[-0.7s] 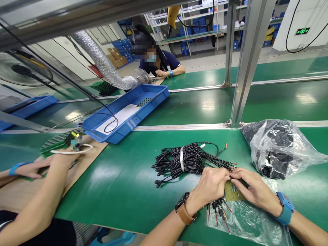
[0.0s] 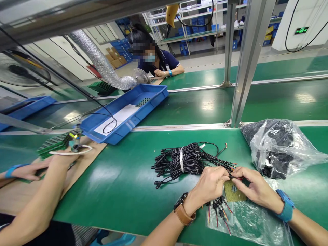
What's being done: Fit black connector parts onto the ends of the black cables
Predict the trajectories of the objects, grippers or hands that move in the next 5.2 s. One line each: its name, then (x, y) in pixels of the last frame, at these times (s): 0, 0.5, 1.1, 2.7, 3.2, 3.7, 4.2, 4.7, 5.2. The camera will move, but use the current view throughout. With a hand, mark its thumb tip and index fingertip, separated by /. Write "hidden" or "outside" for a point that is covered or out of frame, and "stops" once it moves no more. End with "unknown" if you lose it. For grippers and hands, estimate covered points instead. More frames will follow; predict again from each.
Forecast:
left hand: (227, 176)/(227, 183) (226, 176)/(228, 180) (223, 176)/(225, 182) (228, 179)/(224, 179) (213, 173)/(213, 172) (221, 180)/(221, 182) (219, 180)/(221, 185) (227, 179)/(226, 182) (227, 178)/(227, 179)

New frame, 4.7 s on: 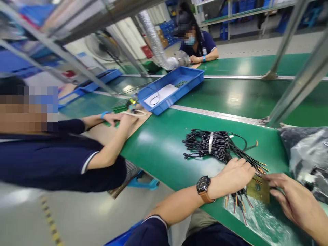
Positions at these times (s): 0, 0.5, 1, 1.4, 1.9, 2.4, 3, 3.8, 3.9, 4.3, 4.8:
small black connector part: hidden hidden hidden (256, 180) (269, 172) (262, 178) (264, 178) (262, 180) stops
left hand: (249, 174)/(247, 176) (250, 173)/(248, 175) (242, 173)/(243, 175) (241, 173)/(242, 175) (255, 181)/(258, 176) (255, 178)/(255, 182) (257, 179)/(255, 183) (256, 179)/(252, 185) (256, 179)/(252, 185) (256, 180)/(255, 182) (258, 178)/(259, 179)
right hand: (271, 191)/(268, 187) (260, 197)/(257, 188) (260, 190)/(258, 189) (263, 186)/(261, 187) (270, 176)/(265, 171) (266, 180)/(259, 178) (267, 181)/(261, 178) (264, 182)/(259, 182) (264, 182)/(260, 182) (263, 183)/(258, 181) (263, 181)/(259, 179)

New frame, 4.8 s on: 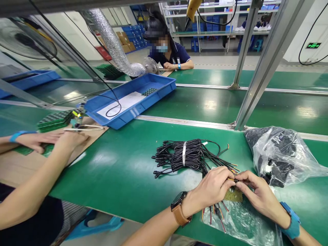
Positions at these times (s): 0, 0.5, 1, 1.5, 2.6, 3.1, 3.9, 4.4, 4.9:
small black connector part: (236, 180) (234, 177) (232, 177) (229, 178) (228, 174) (228, 175) (227, 176) (227, 176) hidden
left hand: (232, 182)/(233, 182) (226, 176)/(226, 178) (227, 176)/(226, 180) (223, 176)/(224, 182) (223, 173)/(224, 178) stops
right hand: (237, 183)/(234, 182) (238, 182)/(236, 182) (236, 181)/(234, 179) (232, 182)/(228, 184) (232, 179)/(229, 180) (230, 179)/(226, 178) (229, 179)/(225, 180) (228, 180)/(225, 178) (266, 161)/(266, 165)

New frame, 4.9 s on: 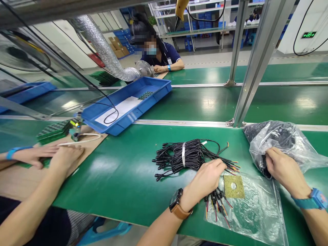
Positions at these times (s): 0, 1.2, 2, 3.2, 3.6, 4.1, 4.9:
small black connector part: hidden hidden (260, 166) (241, 178) (234, 181) hidden hidden
right hand: (266, 155)/(266, 160) (269, 162)/(269, 166) (265, 167)/(259, 167) (237, 181)/(235, 177) (235, 185)/(233, 184) (230, 186)/(224, 183) (233, 186)/(224, 178)

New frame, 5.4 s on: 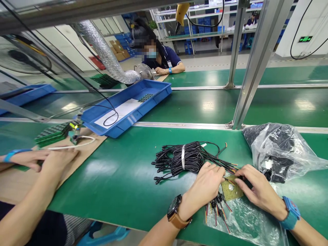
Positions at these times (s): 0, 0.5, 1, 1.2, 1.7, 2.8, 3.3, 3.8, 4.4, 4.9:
small black connector part: (239, 178) (238, 176) (236, 177) (236, 178) (234, 178) (228, 176) stops
left hand: (222, 177)/(222, 181) (229, 179)/(231, 182) (229, 179)/(229, 182) (229, 179)/(229, 182) (230, 180)/(229, 184) (221, 174)/(222, 181) (222, 173)/(223, 179) stops
right hand: (238, 180)/(235, 178) (238, 179)/(234, 174) (238, 182)/(233, 177) (237, 182)/(233, 178) (237, 182)/(232, 179) (231, 180)/(225, 179) (231, 179)/(227, 176) (231, 177)/(228, 174) (229, 177)/(225, 177) (230, 177)/(227, 175)

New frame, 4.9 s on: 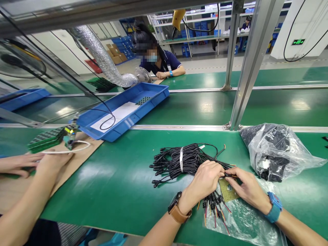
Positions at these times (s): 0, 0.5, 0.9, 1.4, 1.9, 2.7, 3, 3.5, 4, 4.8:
small black connector part: hidden hidden hidden hidden hidden hidden hidden (262, 169) (266, 165) (226, 179)
left hand: (220, 172)/(222, 177) (219, 172)/(222, 178) (219, 173)/(221, 178) (213, 174)/(218, 176) (217, 172)/(222, 173) (210, 174)/(217, 179) (216, 174)/(215, 183) (218, 179)/(218, 187) (215, 177)/(219, 184) (215, 178)/(221, 181)
right hand: (229, 178)/(225, 176) (228, 178)/(225, 177) (230, 182)/(225, 177) (264, 157)/(265, 157) (259, 161)/(265, 167) (268, 168)/(268, 174) (261, 172)/(262, 169) (261, 171)/(262, 170) (265, 166)/(264, 164) (230, 193)/(230, 193)

